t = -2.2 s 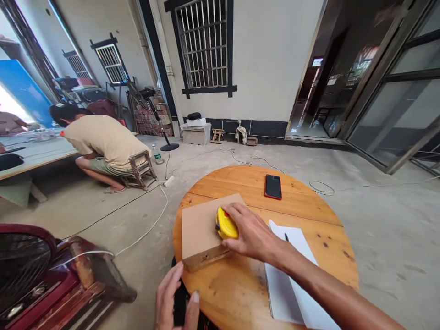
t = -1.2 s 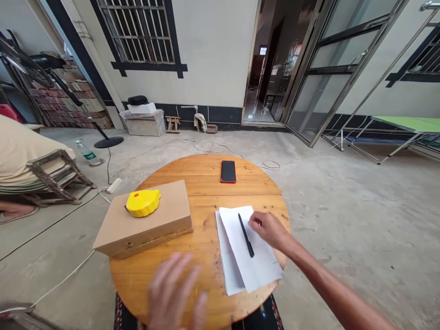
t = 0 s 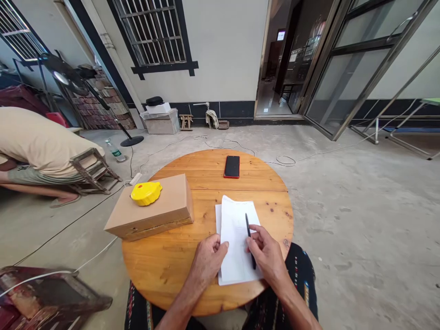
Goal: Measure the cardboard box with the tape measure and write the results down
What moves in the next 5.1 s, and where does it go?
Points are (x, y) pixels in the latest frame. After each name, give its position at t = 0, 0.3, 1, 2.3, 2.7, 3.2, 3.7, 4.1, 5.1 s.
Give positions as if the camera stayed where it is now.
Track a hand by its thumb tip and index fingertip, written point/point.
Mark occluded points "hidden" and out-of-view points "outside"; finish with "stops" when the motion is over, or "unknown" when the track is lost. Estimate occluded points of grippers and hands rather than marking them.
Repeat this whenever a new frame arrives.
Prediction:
black pen: (250, 240) (284, 240) (267, 251) (268, 241) (264, 233) (231, 206) (225, 191) (217, 254) (211, 195)
white paper sheets: (239, 240) (244, 240) (239, 242) (238, 252) stops
left hand: (228, 242)/(223, 253) (225, 245)/(216, 256) (218, 252)/(212, 235) (212, 263)/(215, 247) (212, 264)/(220, 242) (223, 262)/(227, 242) (223, 251)/(226, 242) (222, 249)/(225, 240) (222, 251)/(224, 237)
right hand: (249, 237)/(249, 231) (280, 245)/(277, 244) (267, 260)/(263, 248) (280, 246)/(273, 232) (283, 243)/(278, 231) (247, 219)/(243, 219) (257, 209)/(252, 208) (241, 277)/(232, 261) (222, 207)/(219, 211)

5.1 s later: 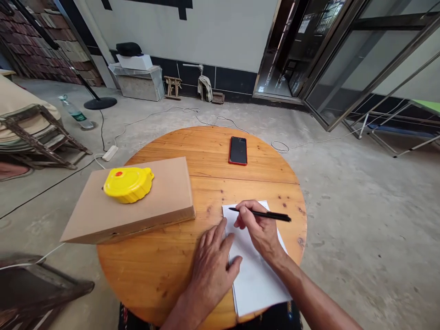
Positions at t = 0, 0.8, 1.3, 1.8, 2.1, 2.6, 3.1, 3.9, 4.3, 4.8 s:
black pen: (261, 214) (249, 217) (248, 216) (247, 217) (246, 217) (249, 216) stops
left hand: (233, 254)/(236, 238) (234, 254)/(233, 226) (233, 253)/(232, 226) (234, 252)/(233, 224) (234, 253)/(233, 224) (233, 251)/(233, 227) stops
right hand: (243, 209)/(237, 213) (233, 211)/(229, 214) (232, 211)/(228, 214) (231, 211)/(228, 215) (231, 211)/(227, 216) (233, 211)/(230, 215) (232, 211)/(228, 215) (232, 211)/(228, 216) (232, 211)/(229, 216) (234, 210)/(231, 214)

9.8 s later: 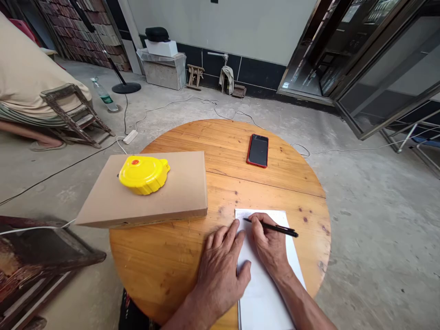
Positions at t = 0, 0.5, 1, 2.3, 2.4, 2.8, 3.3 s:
black pen: (272, 227) (278, 225) (266, 239) (266, 216) (265, 210) stops
white paper sheets: (269, 270) (269, 270) (269, 270) (273, 258) (272, 251) stops
left hand: (244, 261)/(246, 234) (244, 262)/(245, 235) (246, 264)/(246, 236) (266, 304)/(267, 273) (267, 296)/(266, 264) (260, 288)/(267, 258) (249, 298)/(259, 271)
right hand: (254, 218)/(250, 222) (263, 214)/(260, 208) (278, 241)/(259, 226) (275, 233)/(268, 219) (278, 228)/(270, 214) (287, 240)/(277, 225) (282, 241)/(270, 226)

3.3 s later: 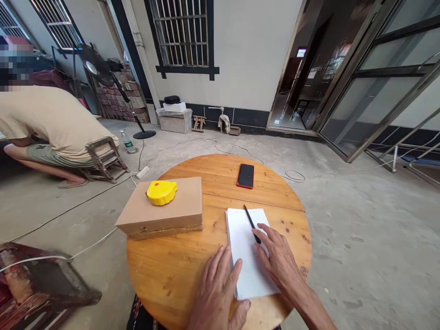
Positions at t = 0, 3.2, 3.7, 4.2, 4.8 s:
yellow tape measure: (162, 192) hidden hidden (263, 233) (261, 229)
cardboard box: (163, 208) (163, 208) (163, 208) (189, 249) (183, 244)

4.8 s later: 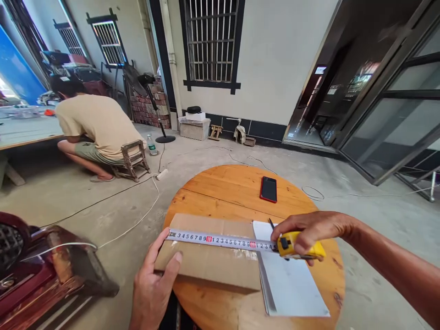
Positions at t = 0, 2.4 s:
yellow tape measure: (299, 246) (276, 241)
right hand: (300, 253)/(274, 246) (278, 234)/(266, 222)

